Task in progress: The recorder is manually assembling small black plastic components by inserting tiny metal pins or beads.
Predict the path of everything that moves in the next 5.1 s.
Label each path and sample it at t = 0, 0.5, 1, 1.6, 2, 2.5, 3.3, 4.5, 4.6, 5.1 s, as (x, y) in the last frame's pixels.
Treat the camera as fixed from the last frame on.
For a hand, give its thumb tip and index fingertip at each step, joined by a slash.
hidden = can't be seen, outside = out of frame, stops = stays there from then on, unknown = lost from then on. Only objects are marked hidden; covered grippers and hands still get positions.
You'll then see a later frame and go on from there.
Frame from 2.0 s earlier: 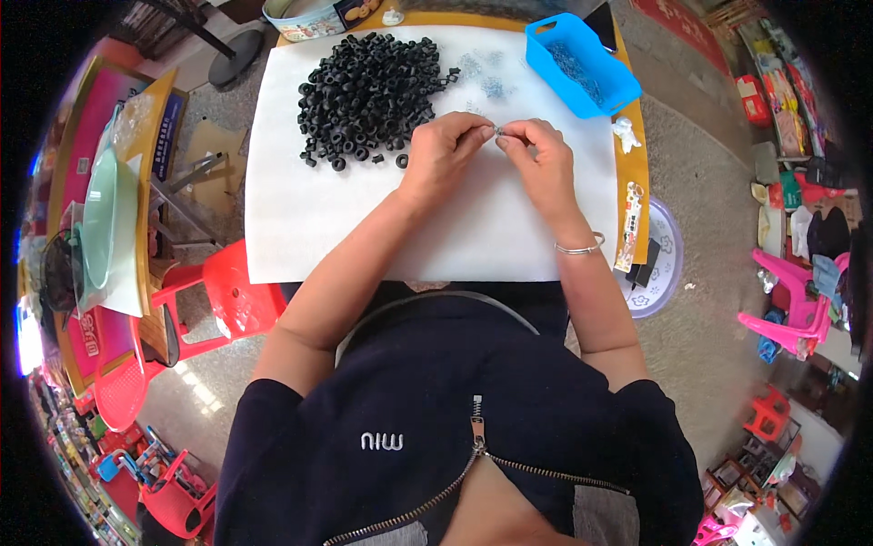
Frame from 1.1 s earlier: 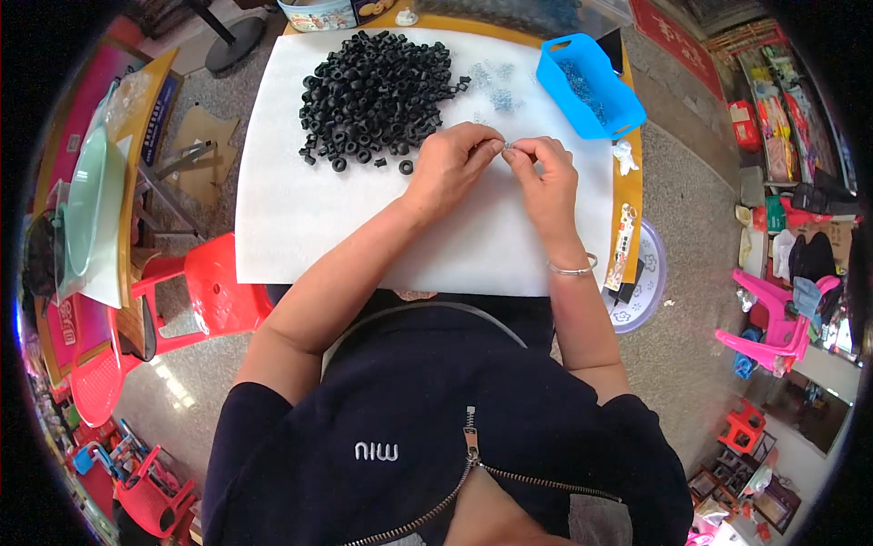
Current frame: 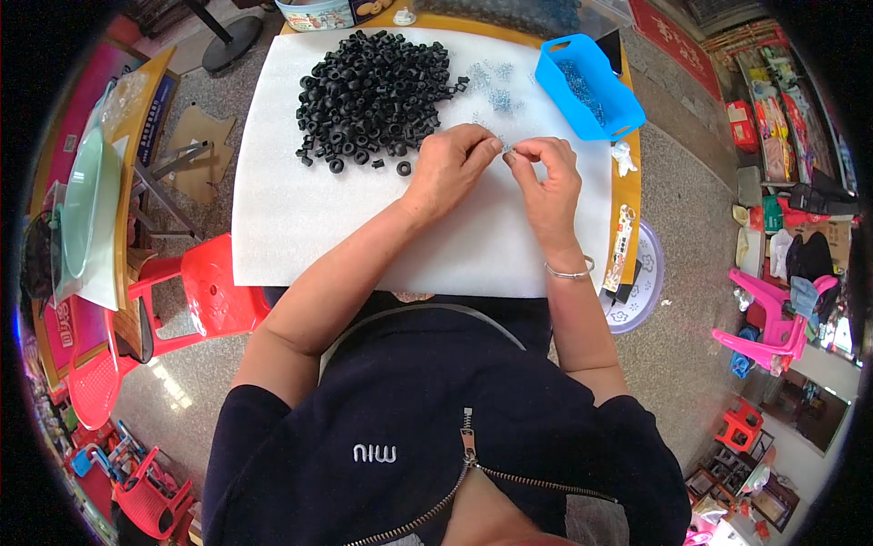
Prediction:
black plastic ring cap: (404, 168) (404, 168) (404, 168) (404, 168) (404, 168) (404, 168) (404, 168) (422, 166) (433, 156) (447, 161)
left hand: (497, 145)/(491, 145) (499, 148)/(495, 143) (492, 143)/(488, 136) (499, 150)/(496, 144) (494, 149)/(493, 140) (489, 167)/(500, 159) (402, 147)/(401, 140) (409, 165)/(424, 150) (422, 156)/(437, 143) (438, 159)/(453, 149)
right hand: (512, 157)/(519, 153) (519, 154)/(524, 149) (534, 154)/(534, 149) (514, 153)/(516, 151) (528, 149)/(530, 141) (544, 147)/(540, 139) (538, 141)/(534, 138) (541, 143)/(537, 137) (540, 145)/(537, 140) (504, 140)/(506, 138)

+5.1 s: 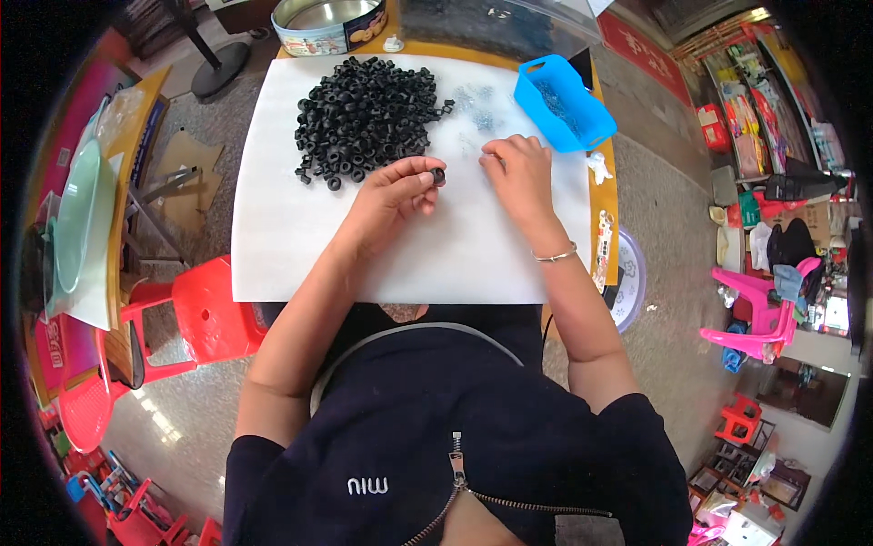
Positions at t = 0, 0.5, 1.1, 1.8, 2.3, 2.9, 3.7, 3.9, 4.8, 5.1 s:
black plastic ring cap: (438, 177) (439, 176) (406, 158) (387, 174) (392, 178) (396, 180) (395, 186) (395, 185) (394, 181) hidden
small black plastic plug: hidden hidden hidden (428, 158) (404, 174) (400, 178) hidden hidden hidden hidden
left hand: (430, 176)/(443, 167) (429, 174)/(443, 167) (393, 160)/(409, 149) (375, 176)/(388, 164) (382, 180)/(394, 169) (386, 183)/(397, 169) (389, 185)/(398, 177) (389, 185)/(400, 177) (397, 185)/(406, 172) (403, 179)/(417, 169)
right hand: (488, 157)/(489, 155) (448, 169)/(446, 161) (470, 164)/(467, 159) (431, 165)/(434, 156) (412, 179)/(410, 169) (411, 179)/(404, 169) (410, 186)/(398, 178) (407, 189)/(397, 181) (410, 187)/(405, 180) (405, 177)/(408, 163)

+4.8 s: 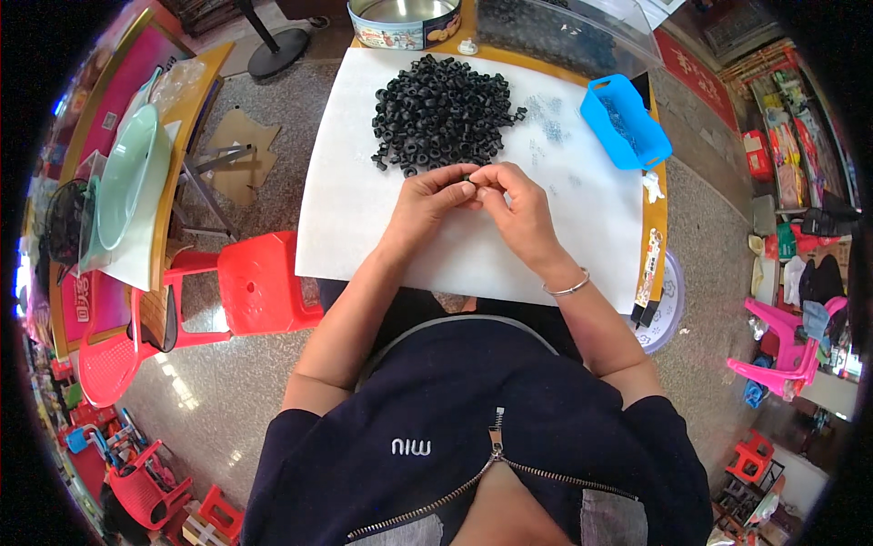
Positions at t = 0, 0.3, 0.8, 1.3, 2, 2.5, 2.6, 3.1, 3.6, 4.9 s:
black plastic ring cap: (468, 179) hidden hidden hidden hidden hidden hidden (507, 179) (505, 181) (498, 188)
left hand: (470, 183)/(478, 171) (478, 178)/(490, 170) (537, 189)/(544, 189) (545, 168)/(555, 182) (544, 187)/(553, 197) (493, 168)/(513, 180) (490, 168)/(513, 179) (496, 173)/(508, 173) (491, 175)/(506, 173) (489, 181)/(500, 179)
right hand: (484, 187)/(478, 179) (481, 176)/(484, 164) (534, 169)/(513, 166) (549, 179)/(539, 163) (544, 157)/(521, 175) (506, 195)/(503, 172) (511, 192)/(506, 171) (510, 192)/(503, 165) (519, 185)/(513, 167) (518, 193)/(512, 176)

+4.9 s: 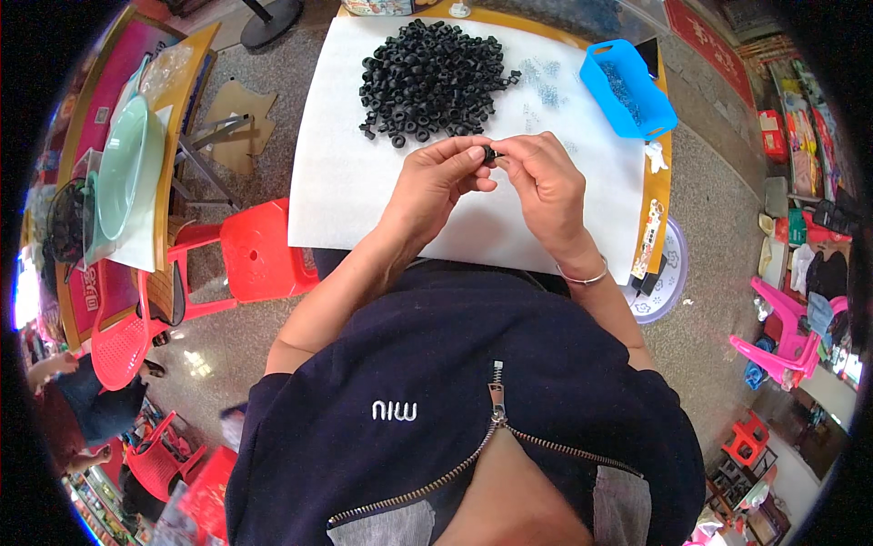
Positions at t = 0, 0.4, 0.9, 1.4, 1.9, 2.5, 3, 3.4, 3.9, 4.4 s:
left hand: (477, 148)/(489, 145) (478, 157)/(488, 150) (485, 157)/(495, 157) (522, 166)/(533, 176) (483, 150)/(500, 149) (506, 181)/(519, 178) (477, 151)/(499, 161) (480, 157)/(501, 156) (479, 160)/(496, 151) (475, 157)/(489, 151)
right hand: (507, 160)/(499, 144) (500, 167)/(492, 151) (508, 167)/(505, 142) (515, 141)/(495, 150) (524, 142)/(497, 141) (505, 146)/(486, 169) (494, 174)/(489, 150) (501, 171)/(495, 151) (510, 170)/(505, 150) (511, 164)/(503, 151)

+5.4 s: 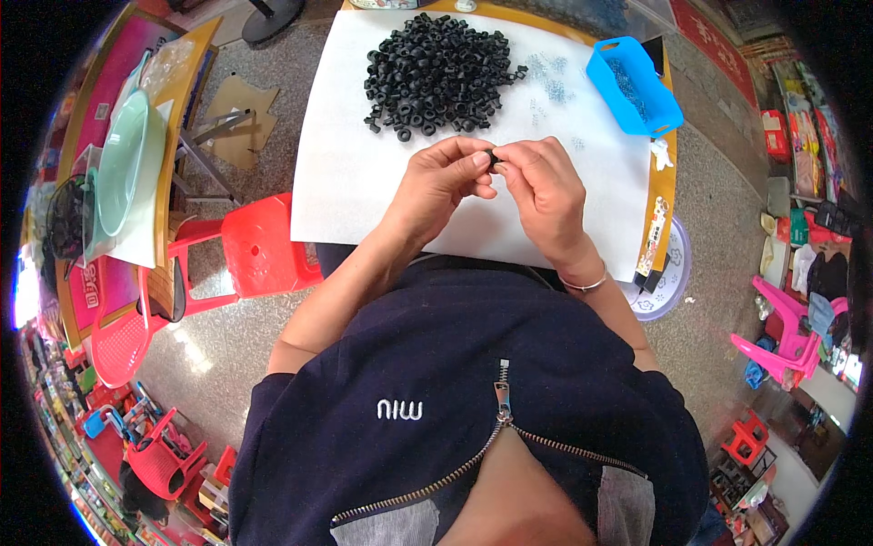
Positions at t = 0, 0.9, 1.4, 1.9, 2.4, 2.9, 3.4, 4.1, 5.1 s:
black plastic ring cap: (491, 160) hidden hidden (552, 42) hidden hidden hidden hidden hidden
black plastic ring cap: hidden hidden hidden hidden hidden hidden (484, 122) (470, 150) (471, 144)
left hand: (482, 153)/(493, 151) (492, 163)/(504, 166) (508, 161)/(521, 168) (474, 133)/(500, 146) (466, 148)/(487, 152) (465, 149)/(486, 151) (461, 128)/(476, 124) (458, 146)/(476, 139) (462, 143)/(476, 135)
right hand: (506, 166)/(502, 151) (514, 163)/(511, 145) (506, 134)/(488, 141) (555, 52)/(555, 40) (516, 91)/(515, 81) (470, 82)/(468, 70) (492, 130)/(489, 119) (554, 157)/(555, 149) (487, 145)/(476, 135)

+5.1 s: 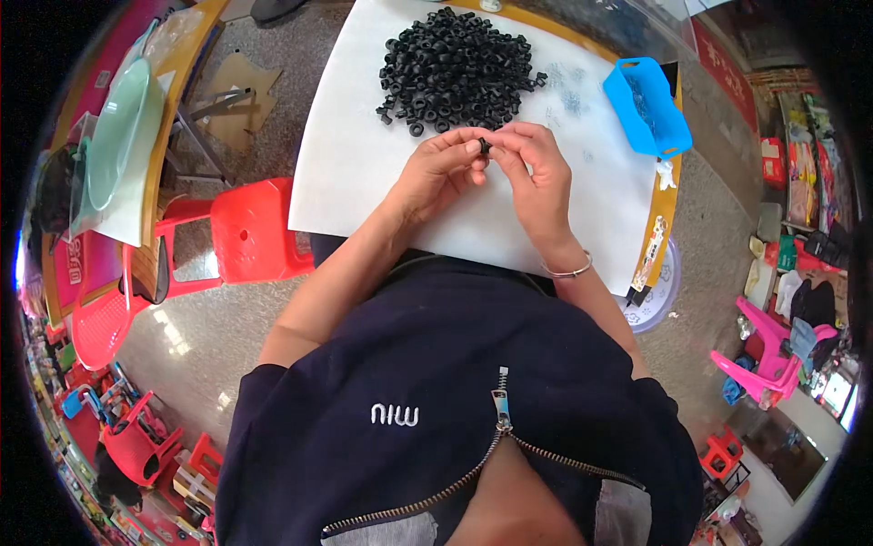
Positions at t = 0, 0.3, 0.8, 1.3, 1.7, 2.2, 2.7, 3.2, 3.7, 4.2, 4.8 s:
black plastic ring cap: (484, 146) (483, 143) (426, 143) (445, 143) (460, 146) (463, 150) (466, 149) (466, 159) hidden hidden hidden
left hand: (475, 144)/(490, 137) (470, 139)/(487, 133) (413, 142)/(433, 132) (435, 141)/(450, 133) (446, 144)/(461, 134) (450, 145)/(464, 141) (452, 145)/(466, 142) (457, 148)/(466, 147) (477, 185)/(480, 173) (497, 171)/(511, 179) (505, 155)/(517, 171)
right hand: (502, 149)/(493, 137) (522, 148)/(515, 136) (482, 149)/(479, 138) (483, 148)/(484, 132) (482, 149)/(472, 138) (484, 154)/(476, 142) (489, 157)/(480, 145) (484, 160)/(475, 150) (482, 186)/(479, 176) (500, 152)/(477, 152) (506, 149)/(487, 153)

